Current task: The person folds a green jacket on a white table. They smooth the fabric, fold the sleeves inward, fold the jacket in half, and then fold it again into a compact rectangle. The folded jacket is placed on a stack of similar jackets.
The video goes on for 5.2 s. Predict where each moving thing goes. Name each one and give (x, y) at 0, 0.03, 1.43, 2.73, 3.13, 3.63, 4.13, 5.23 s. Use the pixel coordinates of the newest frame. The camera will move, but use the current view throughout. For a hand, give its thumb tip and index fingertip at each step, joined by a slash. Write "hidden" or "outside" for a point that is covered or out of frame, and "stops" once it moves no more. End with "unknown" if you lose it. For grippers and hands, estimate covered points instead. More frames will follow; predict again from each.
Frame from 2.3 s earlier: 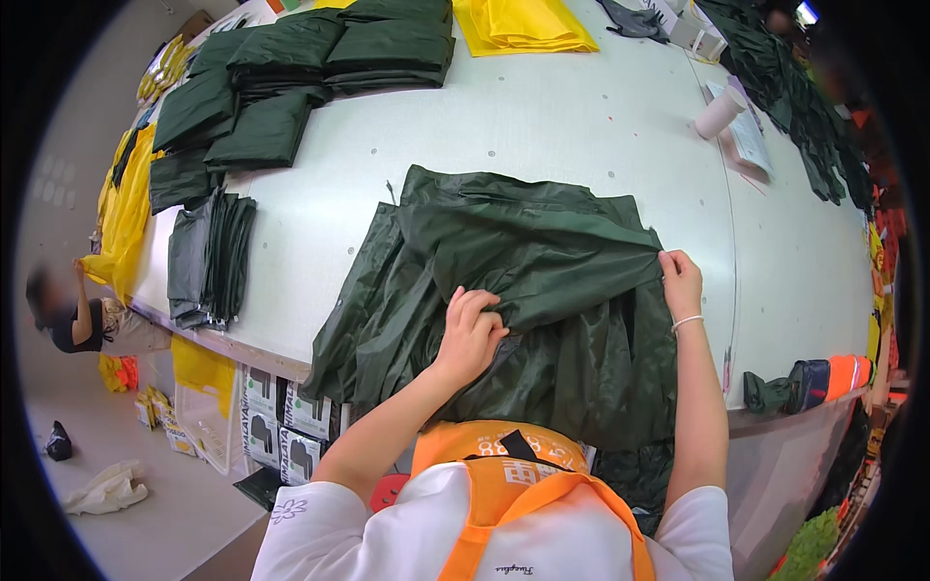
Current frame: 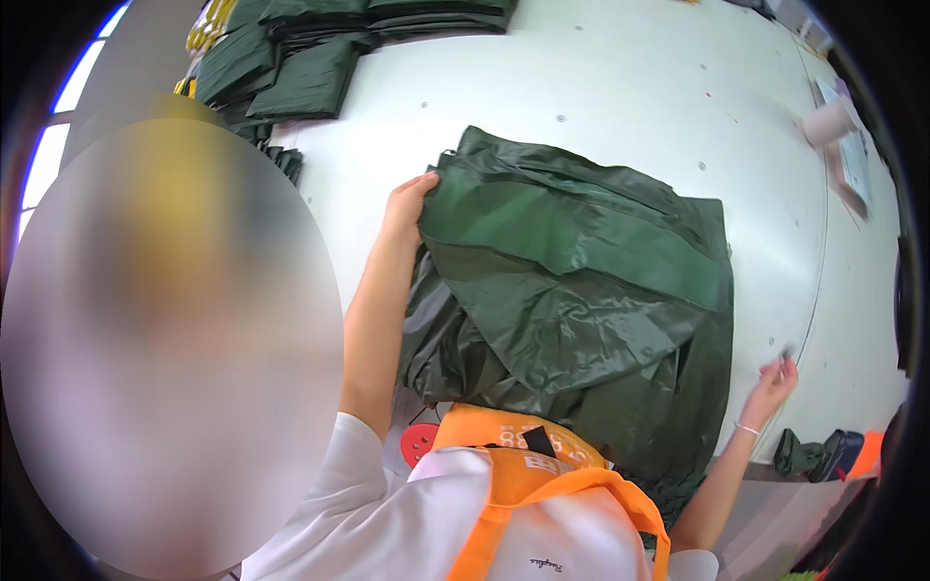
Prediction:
dark green rain jacket: (567, 298) (565, 296) (493, 290) (586, 291) (607, 290) (570, 296) (546, 300) (561, 306)
pink thread snips: (785, 360) (758, 324) (484, 171) (761, 288) (772, 314) (769, 393) stops
left hand: (436, 173)/(444, 173) (435, 171)/(443, 168) (460, 156)/(470, 166) (708, 254)/(709, 219) (670, 261)/(681, 228) (432, 242)/(439, 246) (536, 259)/(528, 220) (557, 334)/(574, 319)
right hand: (765, 352)/(772, 344) (751, 322)/(761, 311) (484, 168)/(500, 162) (738, 277)/(736, 268) (757, 299)/(765, 296) (704, 334)/(704, 335) (578, 295)/(566, 265) (591, 298)/(599, 297)

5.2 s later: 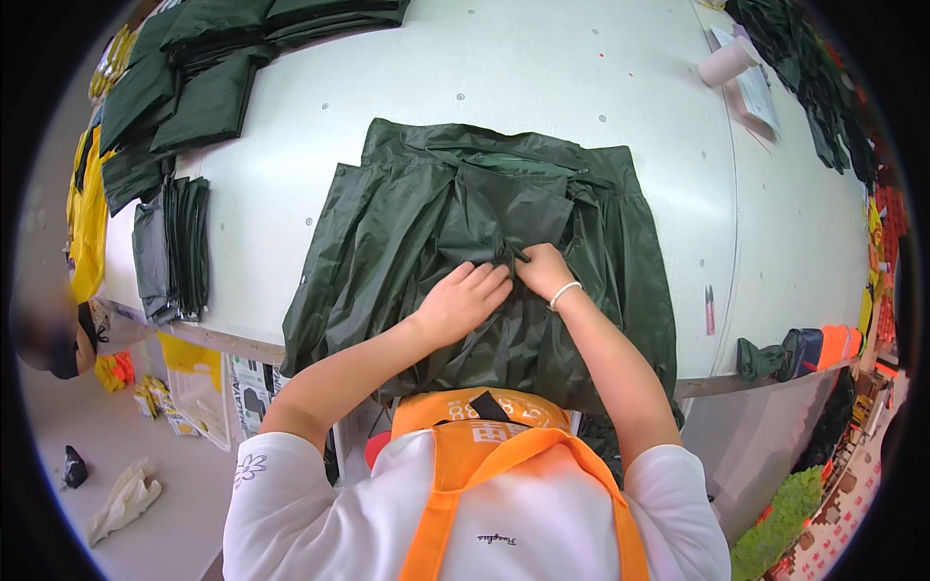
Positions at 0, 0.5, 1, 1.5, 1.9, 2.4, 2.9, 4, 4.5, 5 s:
dark green rain jacket: (487, 276) (486, 275) (476, 268) (493, 266) (488, 261) (478, 254) stops
pink thread snips: (709, 311) (709, 311) (709, 311) (709, 311) (716, 300) (525, 148) (501, 155) (486, 159) stops
left hand: (490, 302)/(503, 283) (481, 252)/(479, 236) (481, 243)/(485, 231) (482, 239)/(492, 219) (486, 237)/(495, 217) (495, 219)/(499, 202) (472, 163)/(469, 161) stops
right hand: (513, 263)/(521, 260) (498, 250)/(505, 253) (496, 245)/(499, 234) (602, 210)/(603, 204) (711, 301)/(715, 297) (529, 154)/(526, 147) (498, 166)/(502, 151) (488, 175)/(488, 165) stops

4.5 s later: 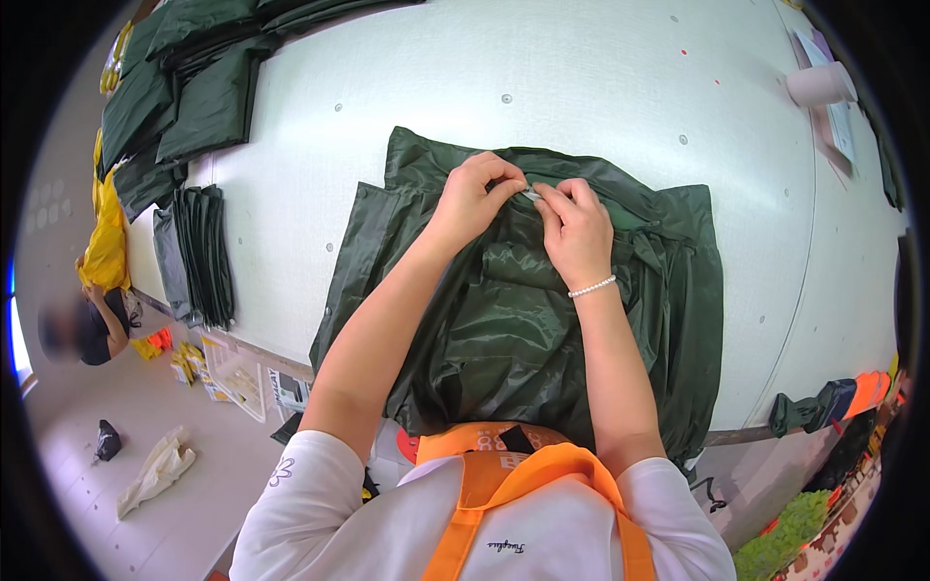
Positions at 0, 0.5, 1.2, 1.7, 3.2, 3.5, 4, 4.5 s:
dark green rain jacket: (520, 290) (518, 291) (514, 297) (510, 309) (534, 301) stops
pink thread snips: (536, 198) (532, 197) (555, 183) (552, 178) (759, 332) stops
left hand: (517, 184)/(516, 180) (513, 182)/(513, 180) (305, 358)/(301, 358) (542, 288)/(555, 261) (536, 268)/(553, 241) (537, 272)/(553, 246) (548, 215)/(547, 200) (539, 175)/(529, 149)
right hand: (540, 204)/(539, 190) (536, 204)/(536, 190) (550, 184)/(554, 168) (553, 176)/(554, 161) (627, 232)/(640, 232) (604, 222)/(601, 216) (575, 231)/(574, 212) (576, 230)/(575, 206)

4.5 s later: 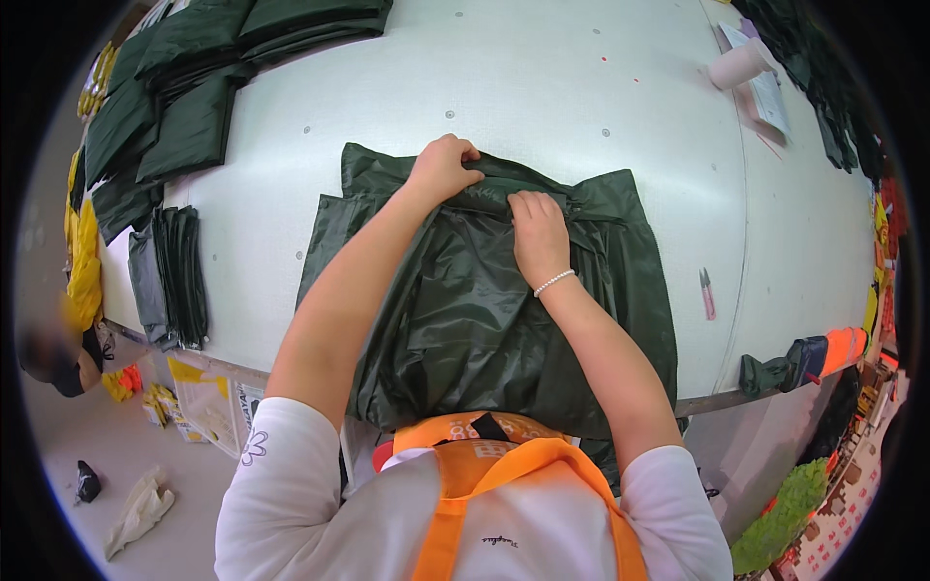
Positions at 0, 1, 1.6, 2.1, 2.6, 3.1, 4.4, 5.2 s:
dark green rain jacket: (487, 290) (480, 283) (495, 286) (499, 290) (506, 294) (516, 292) (485, 285) (450, 295)
pink thread snips: (708, 293) (708, 293) (708, 293) (708, 293) (708, 293) (709, 282) (625, 193) (355, 148)
left hand: (481, 178)/(472, 157) (532, 202)/(545, 171) (584, 193)/(571, 177) (562, 172)/(557, 175) (413, 170)/(400, 167) (583, 176)/(577, 170) (511, 356)/(490, 359) (303, 198)/(328, 201)
right hand: (517, 220)/(514, 199) (545, 183)/(550, 146) (592, 190)/(595, 184) (593, 188)/(601, 189) (600, 192)/(609, 188) (700, 290)/(709, 285) (609, 189)/(614, 192) (376, 159)/(377, 158)

